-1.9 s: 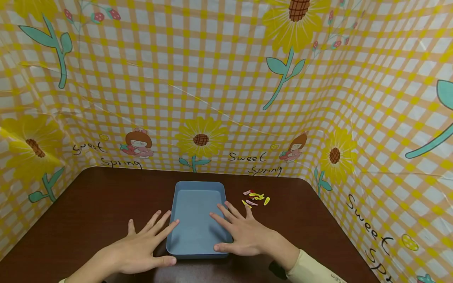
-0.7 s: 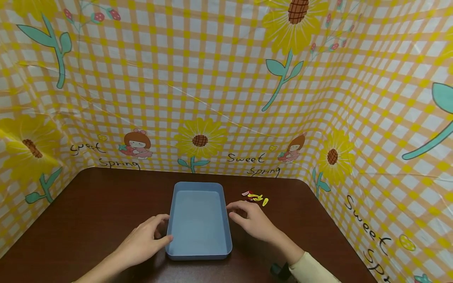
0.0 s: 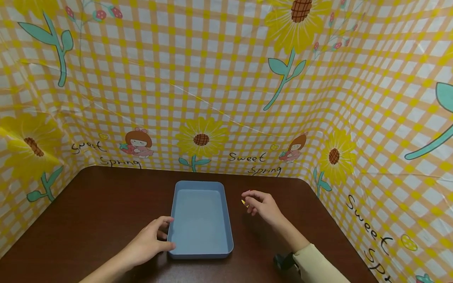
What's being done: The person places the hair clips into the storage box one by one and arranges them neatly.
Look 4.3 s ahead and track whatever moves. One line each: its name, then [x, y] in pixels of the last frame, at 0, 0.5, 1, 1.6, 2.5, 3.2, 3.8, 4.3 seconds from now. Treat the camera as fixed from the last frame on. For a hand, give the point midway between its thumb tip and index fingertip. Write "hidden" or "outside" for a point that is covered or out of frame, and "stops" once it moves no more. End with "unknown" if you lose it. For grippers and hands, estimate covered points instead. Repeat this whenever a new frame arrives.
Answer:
right hand: [255, 196] [265, 189] [271, 187] [275, 187] [280, 193] [279, 197] stops

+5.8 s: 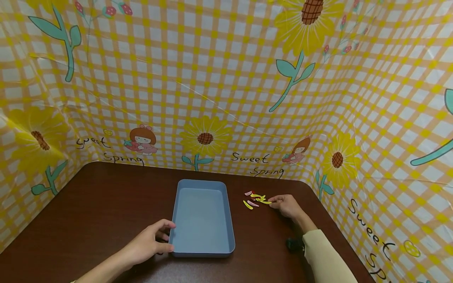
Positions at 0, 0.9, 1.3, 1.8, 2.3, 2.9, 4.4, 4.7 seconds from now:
yellow hair clip: [266, 203] [255, 189] [245, 184] [232, 181] [221, 180] [210, 180] [190, 188] [189, 189]
right hand: [280, 201] [270, 189] [261, 184] [248, 181] [237, 179] [226, 179] [207, 187] [206, 188]

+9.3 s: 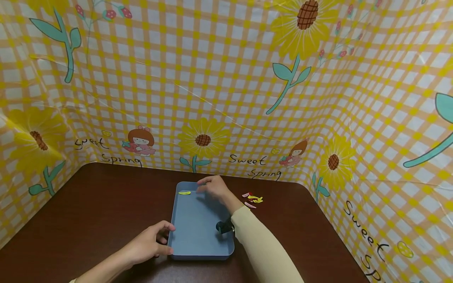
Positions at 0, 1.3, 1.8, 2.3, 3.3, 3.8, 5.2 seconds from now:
right hand: [210, 186] [240, 184] [250, 190] [258, 196] [261, 207] stops

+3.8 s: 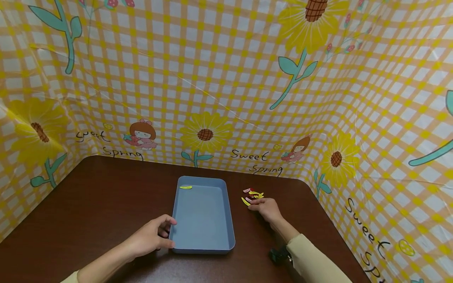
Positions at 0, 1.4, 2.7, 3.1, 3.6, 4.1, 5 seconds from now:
yellow hair clip: [246, 202] [244, 201] [242, 202] [242, 203] [242, 203] [243, 204] [240, 191]
right hand: [261, 205] [260, 204] [257, 203] [258, 203] [258, 203] [259, 204] [256, 192]

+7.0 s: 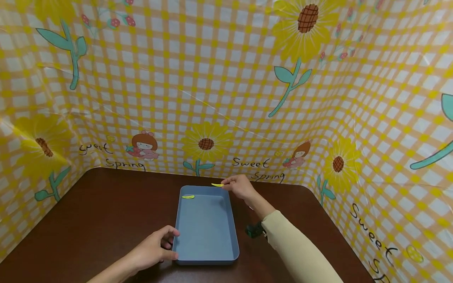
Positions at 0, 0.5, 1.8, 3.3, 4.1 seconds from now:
yellow hair clip: [218, 185] [208, 183] [191, 192] [188, 199] [188, 199]
right hand: [234, 184] [224, 182] [208, 192] [205, 198] [206, 198]

